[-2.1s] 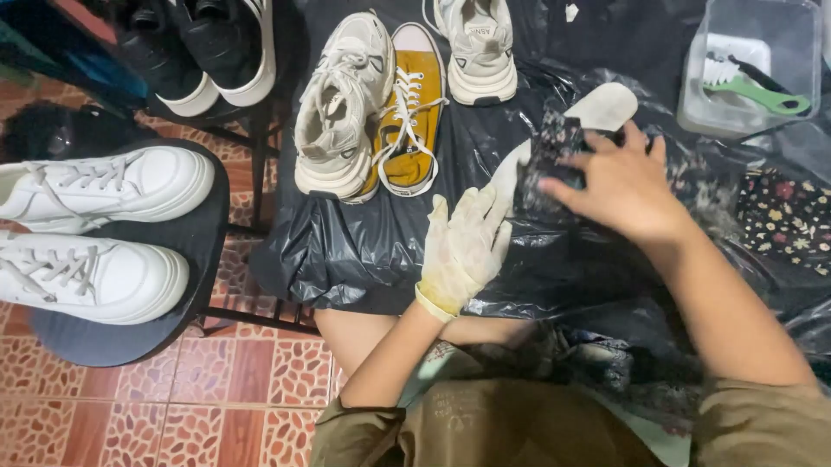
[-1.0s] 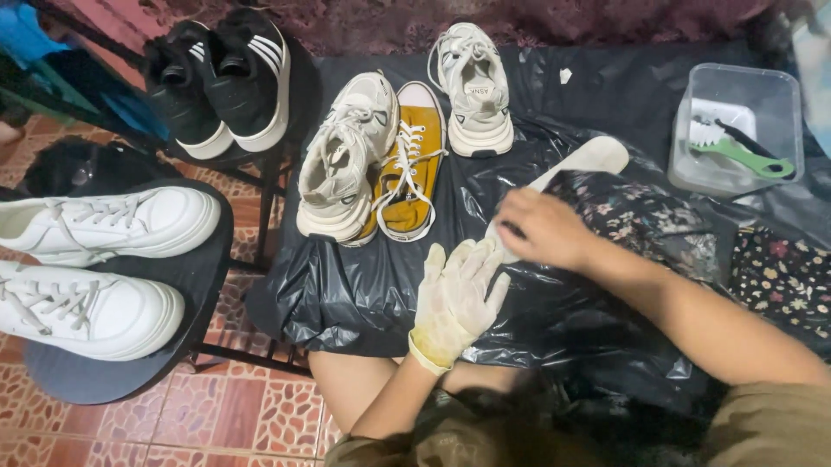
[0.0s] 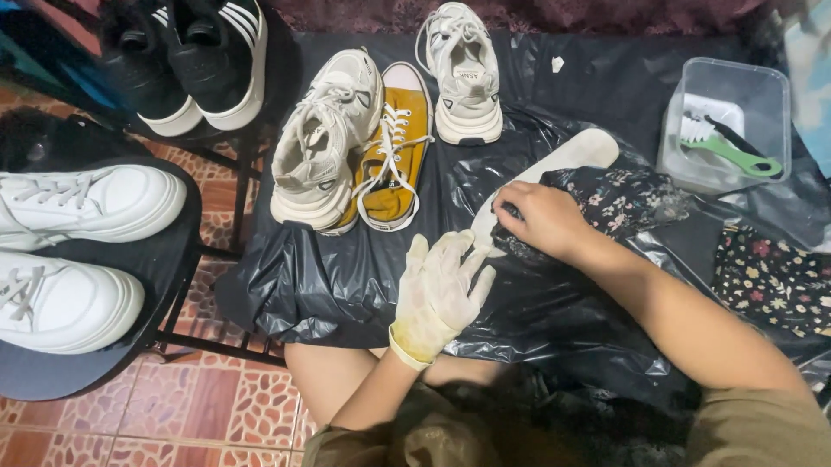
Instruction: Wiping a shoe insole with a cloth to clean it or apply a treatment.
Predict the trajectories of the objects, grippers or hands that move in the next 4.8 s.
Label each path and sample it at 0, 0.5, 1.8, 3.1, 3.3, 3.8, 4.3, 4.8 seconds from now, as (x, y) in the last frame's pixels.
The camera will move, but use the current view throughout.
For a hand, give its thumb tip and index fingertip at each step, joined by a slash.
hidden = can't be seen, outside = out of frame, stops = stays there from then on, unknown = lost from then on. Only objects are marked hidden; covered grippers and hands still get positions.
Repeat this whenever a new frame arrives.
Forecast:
right hand: (499, 213)/(500, 212) (485, 238)/(485, 237) (487, 228)/(489, 226) (498, 207)/(502, 205) (484, 226)/(486, 226) (510, 190)/(514, 190) (514, 188)/(517, 189) (501, 201)/(505, 199)

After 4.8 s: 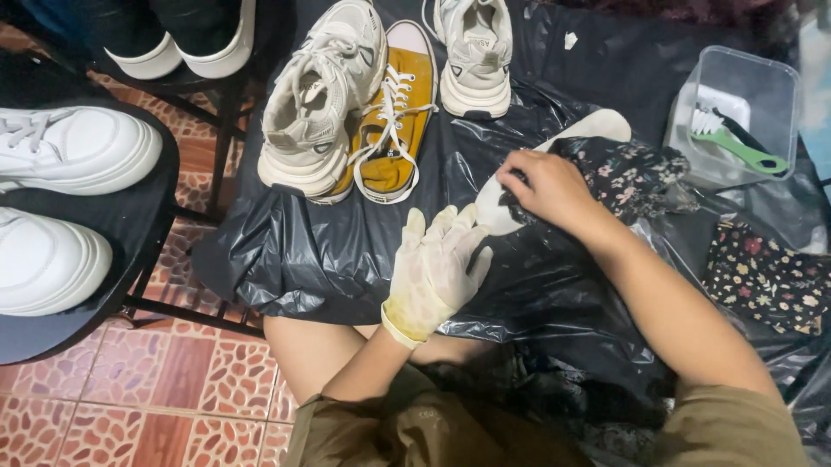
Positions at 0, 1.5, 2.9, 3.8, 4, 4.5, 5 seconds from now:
right hand: (500, 177)/(504, 175) (514, 164)/(517, 165) (480, 225)/(479, 218) (503, 234)/(500, 229) (497, 234)/(494, 229) (508, 240)/(504, 238) (500, 227)/(500, 224)

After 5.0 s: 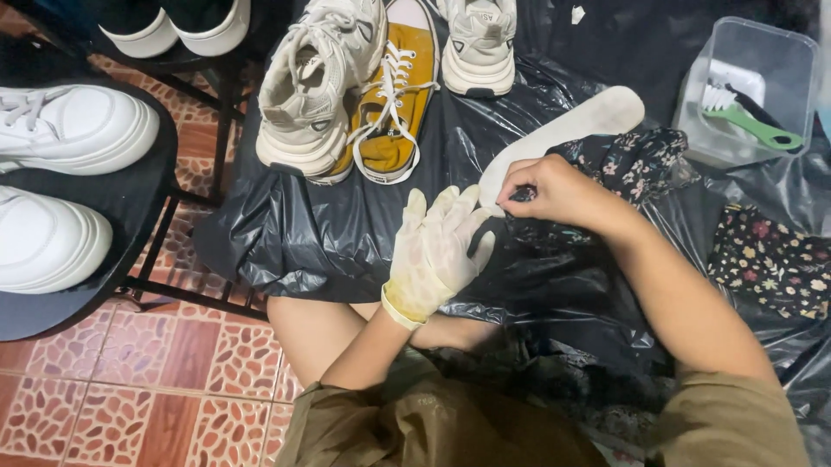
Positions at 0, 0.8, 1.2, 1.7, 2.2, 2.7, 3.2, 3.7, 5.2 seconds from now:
black floral cloth: (617, 166) (605, 167) (611, 168) (628, 162) (639, 161) (641, 159) (652, 168) stops
left hand: (494, 239)/(485, 215) (492, 234)/(484, 212) (491, 236)/(485, 214) (492, 228)/(488, 199) (495, 233)/(489, 200) (491, 239)/(486, 201) (499, 239)/(491, 209) (431, 173)/(457, 179) (480, 184)/(488, 188)
right hand: (501, 208)/(501, 204) (487, 209)/(483, 208) (503, 168)/(504, 163) (529, 155)/(522, 150) (536, 151)/(532, 147) (544, 151)/(543, 145) (550, 166)/(550, 157) (547, 152)/(554, 151) (535, 197)/(540, 191)

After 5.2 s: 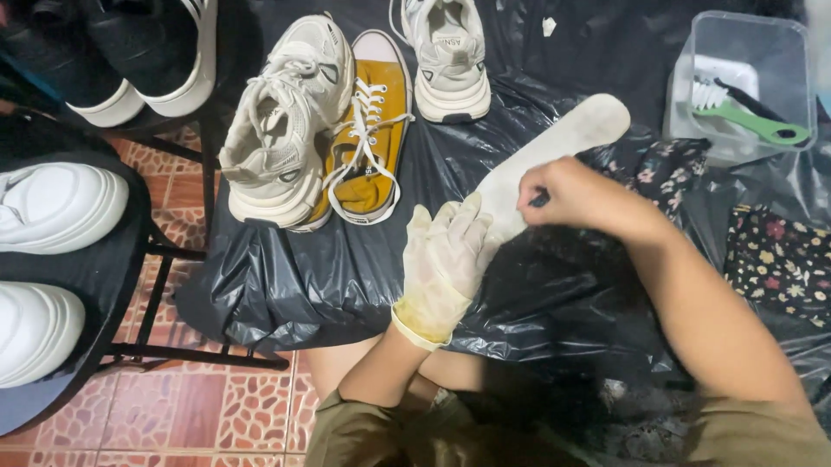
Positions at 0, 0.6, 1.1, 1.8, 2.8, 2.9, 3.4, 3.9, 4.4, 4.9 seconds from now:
black floral cloth: (636, 178) (622, 172) (623, 169) (609, 178) (595, 198) (591, 197) (612, 193) (632, 171) (600, 192) (575, 179)
left hand: (459, 219)/(470, 219) (494, 230)/(485, 223) (503, 227)/(483, 219) (475, 224)/(465, 213) (502, 240)/(481, 219) (505, 240)/(482, 218) (494, 234)/(473, 209) (493, 230)/(476, 208) (486, 241)/(469, 213) (418, 217)/(434, 201)
right hand: (524, 219)/(529, 212) (503, 215)/(506, 216) (510, 171)/(513, 173) (512, 175)/(508, 172) (534, 196)/(524, 191) (526, 184)/(514, 181) (624, 204)/(592, 173) (591, 171)/(570, 101) (556, 234)/(522, 231) (504, 236)/(484, 200)

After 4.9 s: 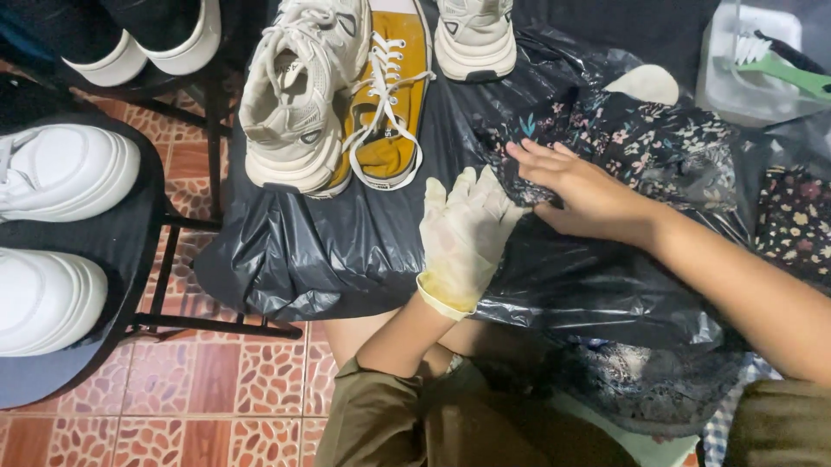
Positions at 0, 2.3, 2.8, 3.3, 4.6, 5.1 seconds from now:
black floral cloth: (617, 147) (687, 118) (660, 142) (647, 154) (757, 147) (707, 151)
left hand: (439, 190)/(456, 172) (491, 189)/(494, 166) (460, 197)/(485, 186) (435, 183)/(471, 182) (507, 206)/(512, 173) (467, 207)/(476, 182)
right hand: (536, 208)/(515, 170) (618, 84)/(624, 94) (572, 148)/(580, 109) (568, 171)/(566, 159) (603, 180)/(587, 161) (551, 156)/(551, 146)

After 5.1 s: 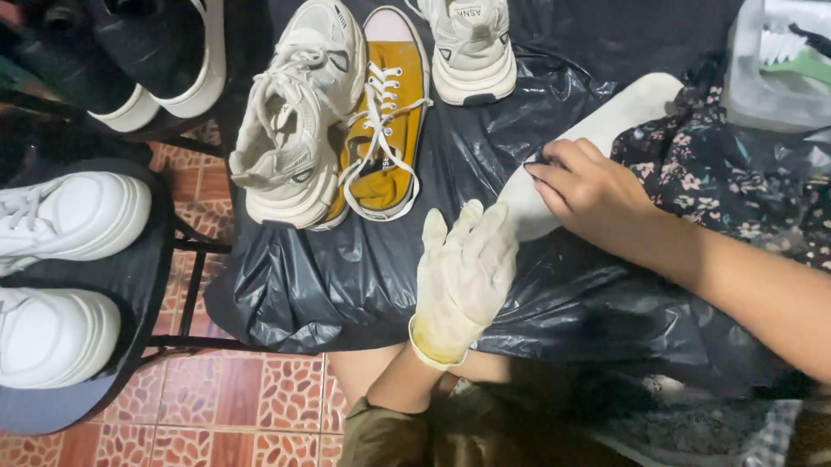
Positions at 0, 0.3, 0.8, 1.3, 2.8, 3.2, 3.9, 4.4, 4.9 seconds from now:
black floral cloth: (701, 175) (692, 168) (717, 156) (689, 178) (739, 167) (785, 180) (732, 170) (684, 173) (718, 168)
left hand: (458, 233)/(461, 210) (507, 258)/(488, 223) (524, 258)/(513, 233) (522, 258)/(513, 235) (519, 268)/(493, 240) (516, 257)/(492, 215) (527, 266)/(512, 243) (523, 258)/(519, 222) (529, 258)/(515, 243)
right hand: (538, 182)/(538, 171) (539, 211)/(538, 201) (553, 166)/(558, 166) (532, 217)/(537, 217) (575, 160)/(574, 160) (605, 153)/(605, 150) (557, 169)/(555, 168) (521, 197)/(521, 202) (535, 191)/(527, 188)

